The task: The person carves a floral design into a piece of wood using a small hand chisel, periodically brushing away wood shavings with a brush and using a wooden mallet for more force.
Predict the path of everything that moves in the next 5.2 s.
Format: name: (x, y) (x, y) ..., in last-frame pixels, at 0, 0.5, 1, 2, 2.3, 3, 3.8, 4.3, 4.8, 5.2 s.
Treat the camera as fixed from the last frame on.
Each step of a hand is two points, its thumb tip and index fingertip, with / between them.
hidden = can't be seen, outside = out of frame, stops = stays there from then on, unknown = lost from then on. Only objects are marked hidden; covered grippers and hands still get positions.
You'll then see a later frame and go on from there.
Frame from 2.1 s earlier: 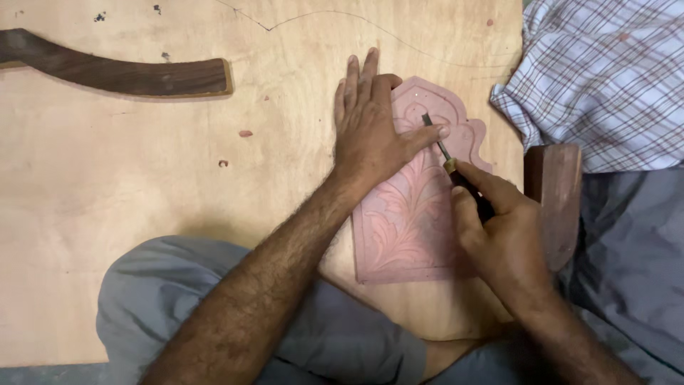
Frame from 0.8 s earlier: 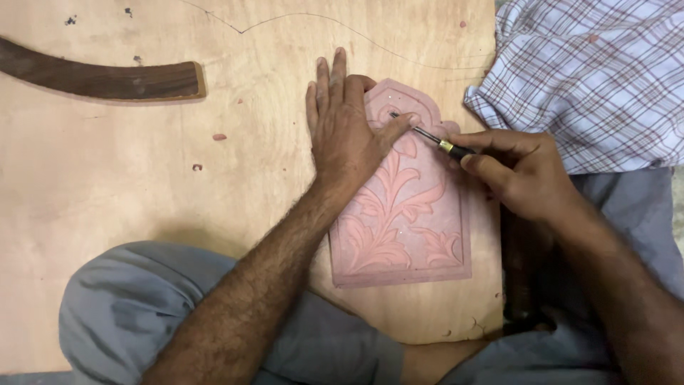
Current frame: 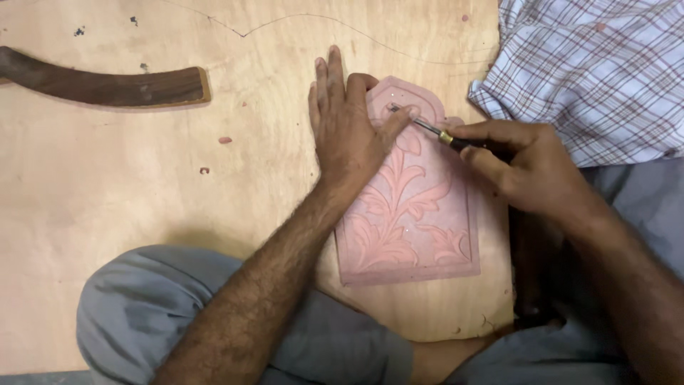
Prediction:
short chisel with black handle and brass ferrule: (447, 138) (455, 153) (433, 170) (435, 155) (444, 149) (474, 110) (466, 128) (467, 130) (463, 131) (463, 134)
left hand: (414, 113)/(373, 85) (408, 119)/(374, 85) (422, 139)/(377, 81) (416, 128)/(375, 82) (418, 126)/(375, 84) (398, 108)/(376, 89) (388, 81)/(370, 86) (369, 66)/(356, 77) (382, 111)/(374, 85) (386, 118)/(372, 94)
right hand: (467, 153)/(452, 130) (472, 178)/(463, 149) (445, 198)/(442, 165) (450, 182)/(443, 153) (466, 169)/(455, 144) (487, 136)/(481, 105) (481, 150)/(475, 124) (480, 154)/(476, 128) stops

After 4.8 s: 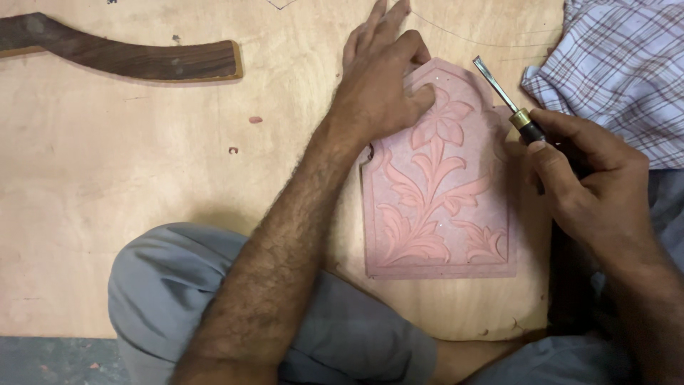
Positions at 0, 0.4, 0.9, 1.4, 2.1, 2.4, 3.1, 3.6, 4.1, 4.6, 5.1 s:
short chisel with black handle and brass ferrule: (520, 120) (520, 123) (509, 174) (504, 198) (508, 179) (510, 188) (523, 177) (515, 168) (545, 142) (544, 127) (554, 112)
left hand: (426, 93)/(418, 63) (429, 101)/(416, 74) (436, 155)/(404, 67) (487, 156)/(418, 61) (478, 144)/(423, 63) (481, 151)/(416, 65) (483, 144)/(419, 63) (474, 140)/(413, 64) (444, 110)/(419, 67) (497, 116)/(421, 68) (497, 111)/(425, 67)
right hand: (535, 146)/(530, 118) (535, 148)/(532, 121) (523, 205)/(521, 172) (514, 227)/(514, 196) (530, 204)/(517, 171) (527, 217)/(522, 184) (544, 199)/(530, 163) (540, 188)/(522, 158) (575, 160)/(556, 136) (581, 137)/(564, 119) (594, 110)/(566, 103)

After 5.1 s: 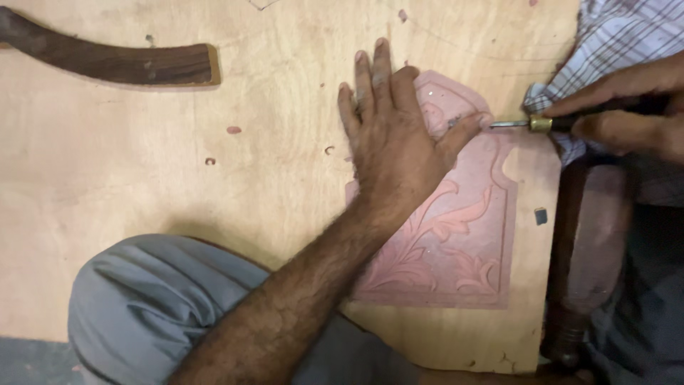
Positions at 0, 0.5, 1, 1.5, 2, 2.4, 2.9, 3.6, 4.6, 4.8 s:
short chisel with black handle and brass ferrule: (541, 124) (530, 114) (513, 119) (543, 67) (499, 143) (368, 104) (328, 114) (329, 108) (353, 89) (319, 37)
left hand: (480, 124)/(407, 69) (477, 124)/(404, 70) (466, 128)/(410, 73) (420, 130)/(401, 86) (366, 50)/(372, 32) (364, 112)/(351, 70) (351, 105)/(316, 90) (352, 104)/(319, 79) (369, 103)/(353, 71) (339, 53)/(318, 21)
right hand: (583, 126)/(555, 116) (577, 114)/(548, 98) (555, 117)/(532, 105) (573, 80)/(564, 58) (525, 167)/(512, 139) (383, 62)/(395, 45) (281, 117)/(284, 110) (300, 111)/(295, 102) (430, 71)/(420, 60) (460, 168)/(442, 113)

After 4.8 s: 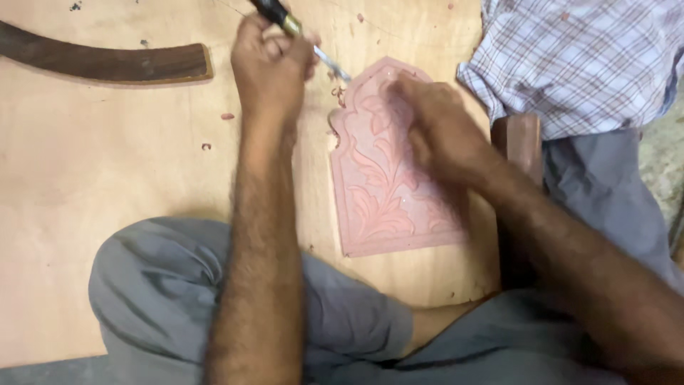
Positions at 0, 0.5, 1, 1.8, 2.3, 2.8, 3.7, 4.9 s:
short chisel with black handle and brass ferrule: (292, 27) (397, 12) (399, 26) (396, 20) (382, 25) (380, 27) (375, 30) (378, 22)
left hand: (310, 38)/(289, 15) (378, 44)/(373, 36) (379, 39)/(375, 45) (375, 42)/(382, 31) (377, 42)/(387, 26) (377, 46)/(379, 29) (376, 53)/(376, 32) (380, 35)/(379, 18)
right hand: (417, 122)/(396, 77) outside/(411, 5) outside/(419, 19) outside/(403, 0) outside/(382, 5) outside/(380, 9) (363, 2)/(374, 4) outside

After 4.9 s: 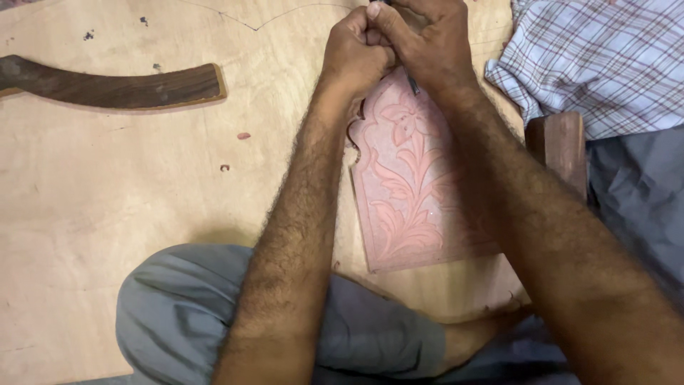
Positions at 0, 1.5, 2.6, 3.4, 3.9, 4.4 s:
short chisel with black handle and brass ferrule: (393, 37) (405, 42) outside hidden hidden hidden
left hand: (397, 48)/(395, 31) (398, 71)/(408, 45) (472, 242)/(474, 212) (431, 278)/(430, 251) (420, 276)/(420, 250) (481, 257)/(486, 193)
right hand: (377, 10)/(376, 2) outside/(431, 20) outside outside unknown

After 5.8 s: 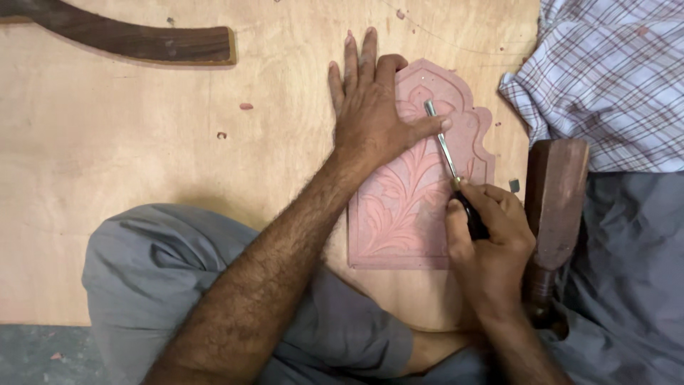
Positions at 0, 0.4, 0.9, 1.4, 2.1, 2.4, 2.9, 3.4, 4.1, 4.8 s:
long-bladed chisel with black handle: (456, 182) (461, 180) (463, 173) (464, 173) (460, 176) (454, 181) (447, 180) (498, 155) (445, 176) (438, 174)
left hand: (445, 129)/(400, 63) (444, 123)/(400, 65) (439, 120)/(394, 66) (439, 117)/(397, 65) (442, 119)/(405, 64) (439, 122)/(404, 64) (434, 124)/(403, 65) (426, 99)/(401, 64) (416, 92)/(397, 60) (427, 120)/(403, 62)
right hand: (455, 204)/(465, 182) (461, 198)/(467, 177) (467, 191)/(470, 168) (466, 196)/(468, 173) (461, 198)/(463, 172) (454, 200)/(460, 175) (447, 199)/(452, 176) (496, 178)/(506, 160) (445, 200)/(454, 180) (438, 196)/(444, 176)

